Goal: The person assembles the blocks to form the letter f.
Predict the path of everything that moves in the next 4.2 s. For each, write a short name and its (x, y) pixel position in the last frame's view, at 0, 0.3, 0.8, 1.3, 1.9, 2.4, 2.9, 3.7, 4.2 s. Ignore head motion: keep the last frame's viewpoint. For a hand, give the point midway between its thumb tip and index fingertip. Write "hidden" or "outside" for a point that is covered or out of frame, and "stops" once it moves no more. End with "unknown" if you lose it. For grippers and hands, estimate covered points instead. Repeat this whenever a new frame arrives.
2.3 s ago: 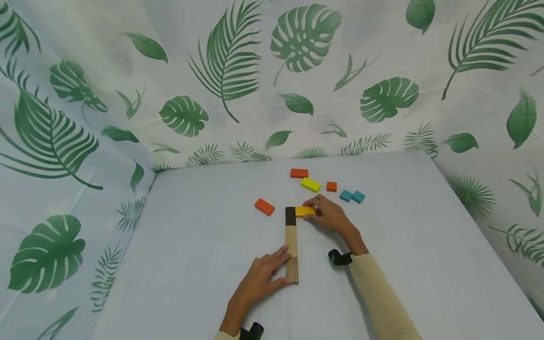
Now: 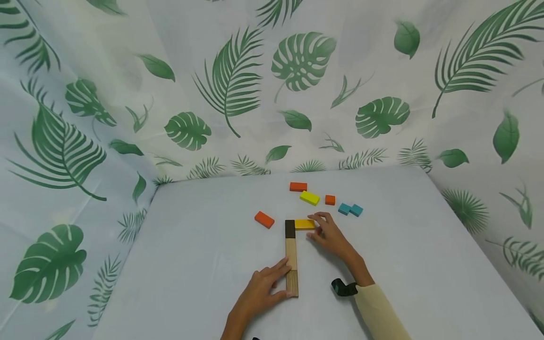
orange rectangular block: (264, 219) (264, 219) (264, 219) (264, 219) (267, 222) (270, 226) (274, 225) stops
left hand: (301, 279) (302, 279) (302, 279) (289, 265) (274, 223) (281, 225) stops
right hand: (316, 225) (317, 226) (316, 233) (305, 256) (300, 264) stops

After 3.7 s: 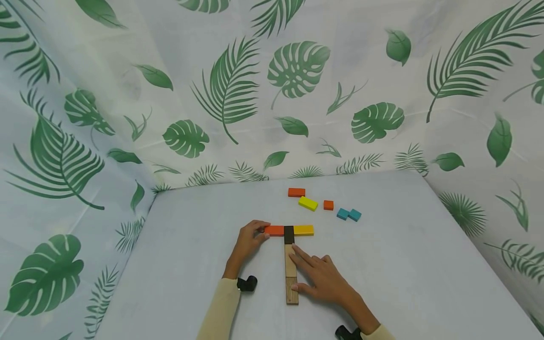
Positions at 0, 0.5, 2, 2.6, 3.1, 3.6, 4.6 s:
left hand: (279, 229) (279, 229) (280, 229) (285, 237) (292, 249) (295, 254) (297, 257)
right hand: (299, 269) (299, 269) (299, 269) (300, 269) (302, 265) (307, 257) (308, 208)

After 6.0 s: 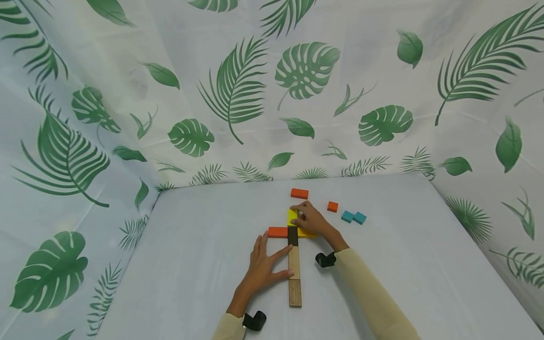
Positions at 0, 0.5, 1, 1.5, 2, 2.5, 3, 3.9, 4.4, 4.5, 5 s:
orange rectangular block: (299, 194) (299, 194) (299, 194) (299, 194) (299, 194) (299, 194) (298, 193) (301, 200) (297, 202) stops
right hand: (300, 214) (300, 216) (300, 216) (300, 216) (300, 216) (307, 204) (306, 200) (308, 198) (304, 198) (303, 199) (301, 202)

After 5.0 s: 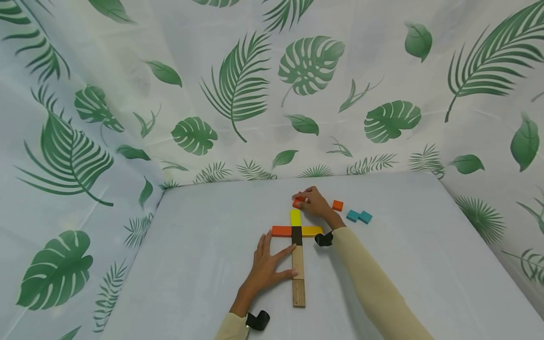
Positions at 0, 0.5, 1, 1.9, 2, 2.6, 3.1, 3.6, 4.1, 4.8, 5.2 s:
right hand: (305, 200) (302, 203) (302, 205) (305, 200) (306, 200) (305, 201) (305, 201) (305, 202) (310, 194) (333, 196) (336, 200)

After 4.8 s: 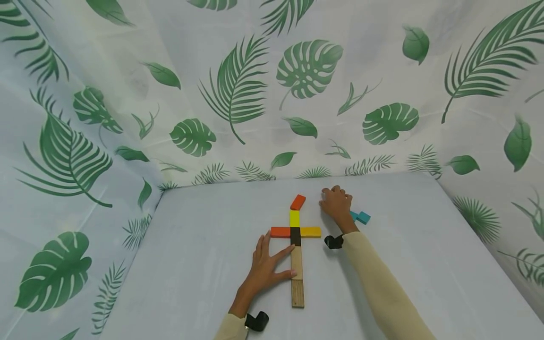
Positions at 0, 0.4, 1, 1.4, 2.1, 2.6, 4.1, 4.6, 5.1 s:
small orange square block: hidden hidden (327, 203) (315, 199) (312, 196) stops
right hand: (331, 197) (334, 202) (337, 207) (324, 199) (321, 196) (320, 196) (320, 195) (320, 194) (336, 203)

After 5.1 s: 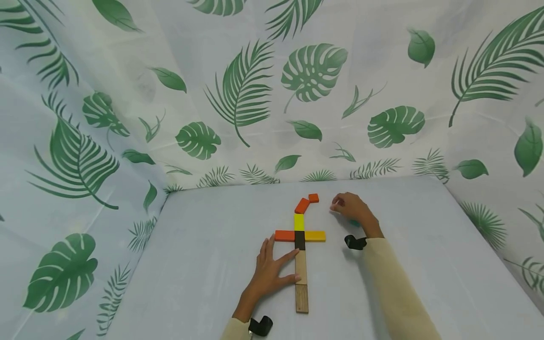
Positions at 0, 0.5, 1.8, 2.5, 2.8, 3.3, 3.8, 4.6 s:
small teal square block: (356, 219) (354, 218) (326, 198) stops
right hand: (340, 206) (364, 220) (337, 200) (336, 199) (336, 199) (336, 199) (337, 199) (347, 203)

